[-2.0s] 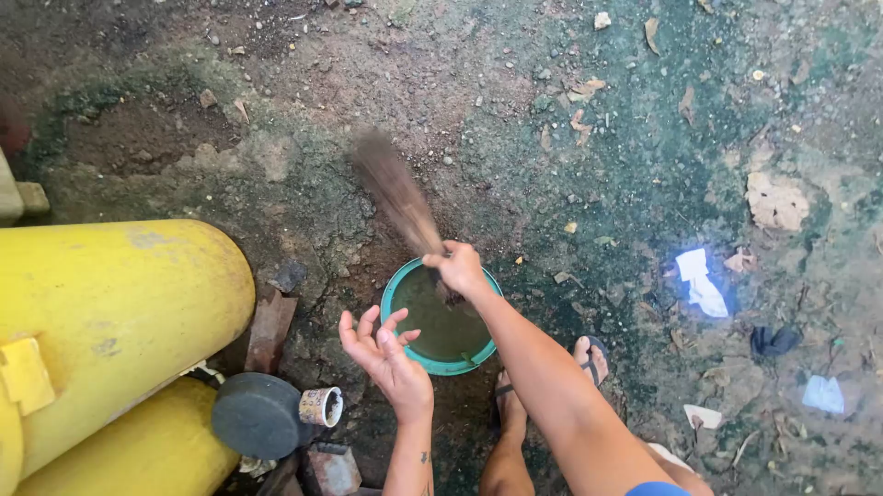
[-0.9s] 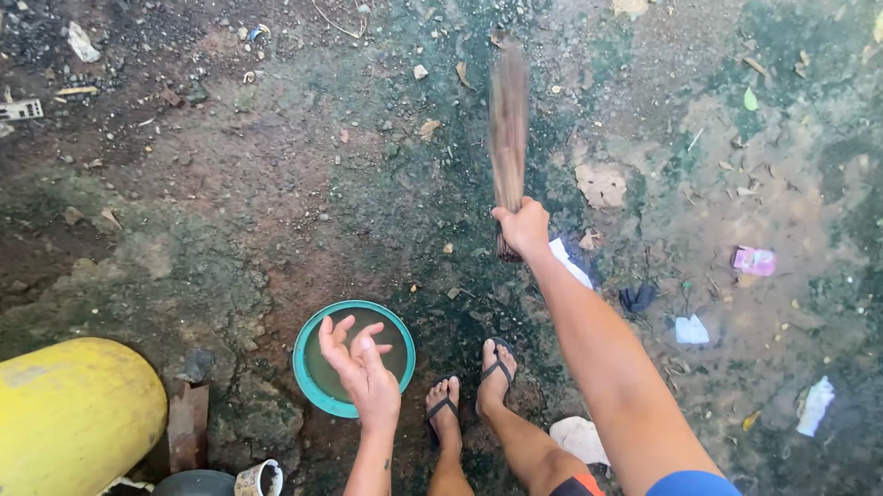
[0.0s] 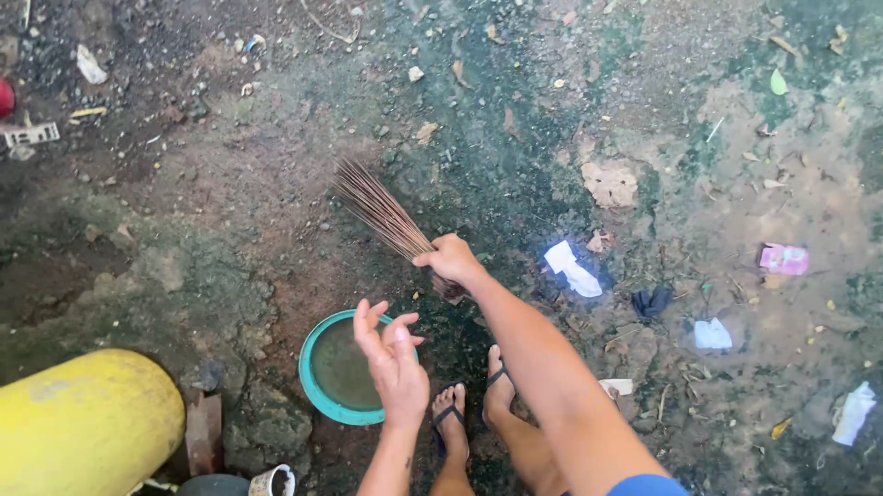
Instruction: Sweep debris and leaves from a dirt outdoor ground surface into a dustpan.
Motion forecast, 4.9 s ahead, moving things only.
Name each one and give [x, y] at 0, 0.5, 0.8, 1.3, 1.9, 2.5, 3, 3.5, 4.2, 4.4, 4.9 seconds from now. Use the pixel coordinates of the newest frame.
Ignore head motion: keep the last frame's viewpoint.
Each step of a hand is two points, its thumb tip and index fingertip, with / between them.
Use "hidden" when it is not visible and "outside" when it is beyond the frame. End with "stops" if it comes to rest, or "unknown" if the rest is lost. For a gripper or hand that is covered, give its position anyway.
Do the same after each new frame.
brown stick broom: [395, 227] [496, 159] [459, 188] [489, 165] [509, 312] [560, 313] [678, 319] [620, 427] [524, 282] [607, 176] [610, 287]
left hand: [398, 326]/[363, 300] [393, 322]/[361, 293] [402, 315]/[371, 288] [402, 323]/[370, 294] [407, 316]/[372, 285] [516, 311]/[483, 268] [581, 302]/[553, 251] [716, 244]/[713, 202] [689, 217]/[707, 184] [719, 233]/[741, 203] [724, 286]/[746, 260]
right hand: [418, 262]/[431, 254] [498, 215]/[500, 218] [481, 228]/[482, 231] [495, 218]/[498, 217] [556, 359]/[548, 342] [597, 352]/[604, 336] [660, 412]/[667, 398] [556, 407]/[559, 416] [489, 239]/[480, 250] [489, 221]/[513, 232] [553, 267]/[554, 285]

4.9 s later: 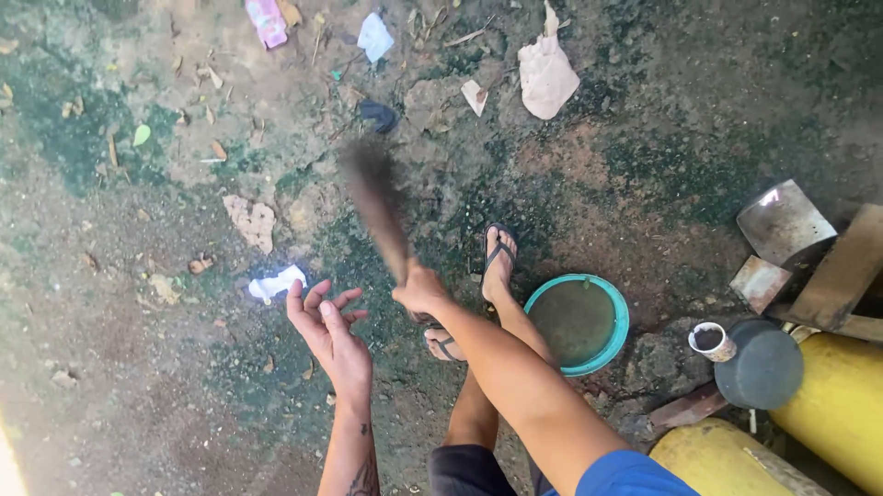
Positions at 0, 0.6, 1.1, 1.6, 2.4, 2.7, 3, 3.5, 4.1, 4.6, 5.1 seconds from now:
brown stick broom: [386, 225] [594, 139] [506, 106] [625, 14] [572, 2] [562, 6] [575, 32] [516, 60] [396, 125] [464, 181] [421, 219]
large crumpled beige paper: [546, 76] [546, 76] [230, 154] [204, 185] stops
small off-white card piece: [475, 96] [475, 96] [475, 96] [475, 96] [475, 96] [475, 96] [475, 96] [475, 96] [475, 96] [475, 96] [330, 45]
dark navy cloth scrap: [377, 116] [377, 116] [287, 148] [250, 178] stops
left hand: [324, 303]/[296, 281] [366, 229]/[340, 207] [438, 115]/[411, 89] [480, 59]/[457, 37] [456, 43]/[431, 23] [428, 42]/[407, 21] [427, 26]/[404, 7] [412, 24]/[390, 9] [330, 75]/[309, 55] [260, 105]/[243, 86] [224, 110]/[206, 90]
right hand: [398, 292]/[412, 268] [554, 206]/[578, 201] [556, 208]/[561, 168] [615, 97]/[642, 68] [582, 104]/[596, 86] [570, 89]/[581, 73] [567, 106]/[591, 91] [515, 138]/[535, 115] [426, 194]/[436, 162] [424, 234]/[458, 224] [387, 258]/[418, 264]

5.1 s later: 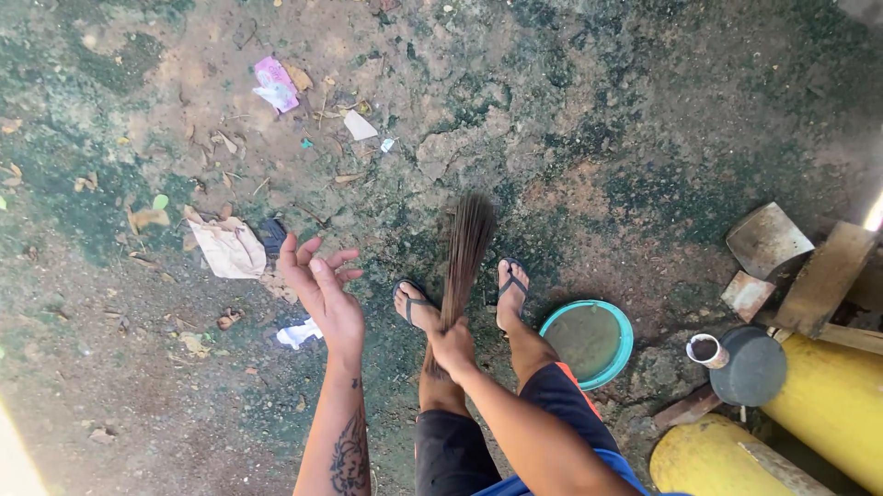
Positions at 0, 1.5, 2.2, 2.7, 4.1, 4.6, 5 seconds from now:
brown stick broom: [457, 282] [380, 337] [378, 260] [504, 265] [526, 219] [549, 208] [602, 142]
left hand: [313, 260]/[290, 236] [280, 300]/[256, 277] [303, 275]/[280, 251] [279, 272]/[261, 247] [367, 243]/[349, 219] [380, 230]/[362, 206] [392, 227]/[371, 203]
right hand: [430, 323]/[456, 324] [385, 390]/[403, 353] [411, 330]/[424, 297] [526, 320]/[540, 293] [575, 287]/[578, 251] [588, 279]/[598, 239] [623, 233]/[635, 192]

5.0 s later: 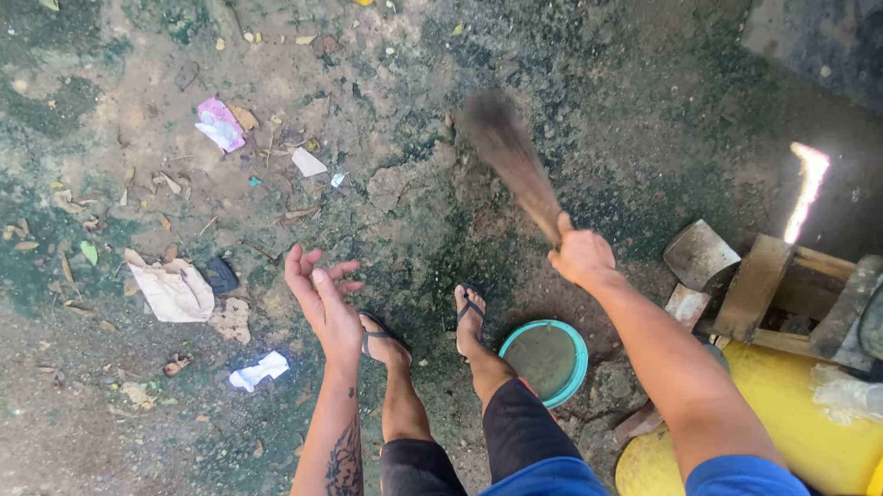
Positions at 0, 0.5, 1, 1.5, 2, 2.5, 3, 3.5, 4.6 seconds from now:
brown stick broom: [524, 176] [395, 226] [261, 328] [354, 305] [415, 245] [335, 238] [138, 285] [238, 220] [346, 114]
pink wrapper: [219, 121] [219, 121] [219, 121] [219, 121] [219, 121] [219, 121] [219, 121] [190, 133] [8, 203]
pale blue paper scrap: [215, 132] [215, 132] [215, 132] [215, 132] [215, 132] [215, 132] [215, 132] [186, 123] [98, 156]
small off-white card piece: [308, 163] [308, 163] [308, 163] [308, 163] [308, 163] [264, 172] outside stops
left hand: [316, 271]/[296, 248] [296, 279]/[275, 257] [199, 363]/[179, 341] [177, 366]/[155, 344] [185, 337]/[182, 317] [147, 339]/[153, 322] [106, 298]/[114, 278] [171, 212]/[172, 197] outside
right hand: [549, 259]/[558, 220] [457, 298]/[453, 261] [312, 366]/[322, 337] [343, 358]/[358, 346] [400, 310]/[425, 296] [336, 305]/[360, 282] [234, 344]/[220, 294] [289, 275]/[293, 247] [421, 170]/[408, 146]

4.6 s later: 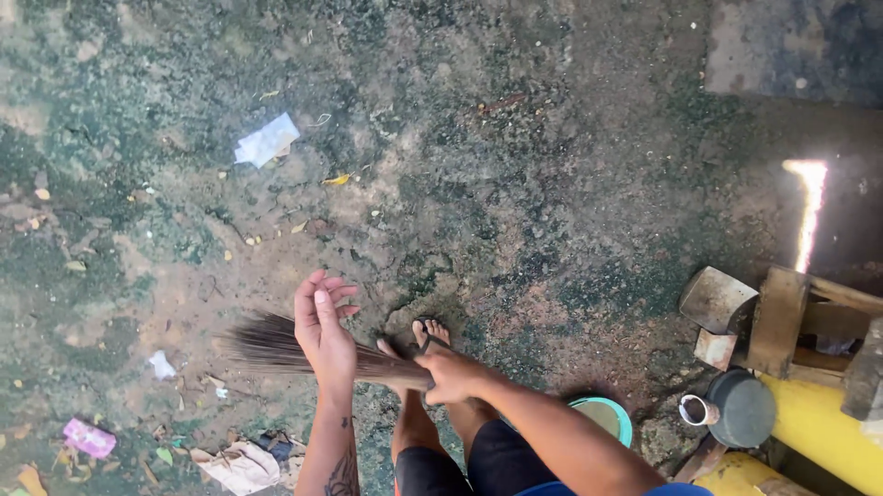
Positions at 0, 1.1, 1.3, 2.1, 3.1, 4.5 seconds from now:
brown stick broom: [356, 361] [484, 204] [525, 149] [359, 119] [284, 339] [308, 393]
pale blue paper scrap: [161, 365] [161, 365] [161, 365] [161, 365] [161, 365] outside
left hand: [319, 293]/[321, 273] [418, 150]/[409, 134] [372, 166]/[358, 151] [248, 364]/[230, 349] [165, 472]/[153, 452] [147, 463]/[129, 446]
right hand: [433, 397]/[416, 365] [558, 269]/[552, 230] [548, 228]/[563, 201] [372, 175]/[394, 153] [338, 367]/[339, 341] [357, 424]/[362, 393]

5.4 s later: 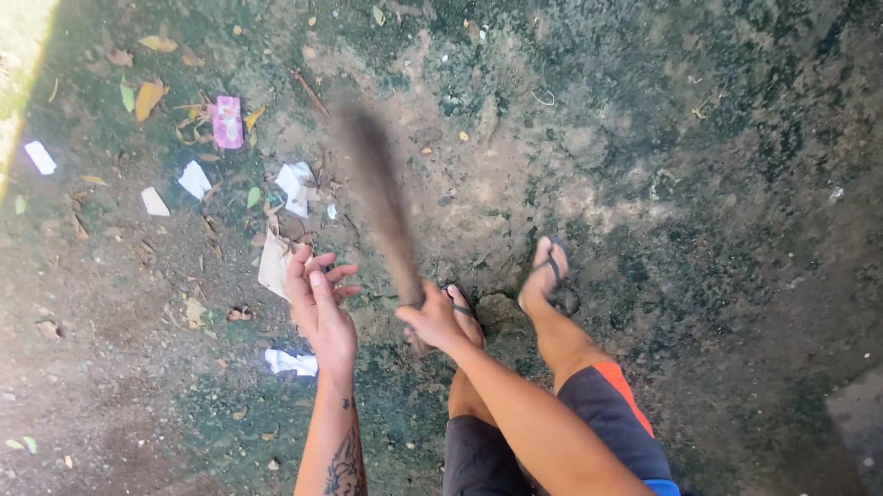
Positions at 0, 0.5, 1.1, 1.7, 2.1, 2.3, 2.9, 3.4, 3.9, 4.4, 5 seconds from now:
brown stick broom: [389, 227] [379, 232] [390, 231] [487, 216] [775, 150] [693, 144] [600, 113] [510, 112] [474, 131] [433, 134] [488, 74]
pale blue paper scrap: [195, 179] [149, 156] [136, 135] [97, 202] stops
left hand: [315, 273]/[308, 249] [358, 206]/[349, 182] [377, 175]/[368, 150] [477, 143]/[471, 117] [565, 60]/[553, 42] [617, 9]/outside outside outside [309, 0]/outside outside outside
right hand: [401, 310]/[410, 288] [416, 309]/[418, 280] [422, 322]/[423, 289] [520, 305]/[526, 270] [713, 184]/[736, 190] [654, 172]/[656, 178] [552, 169]/[582, 163] [465, 171]/[496, 170] [465, 184]/[491, 171] [481, 197]/[496, 166] [485, 157]/[512, 133]

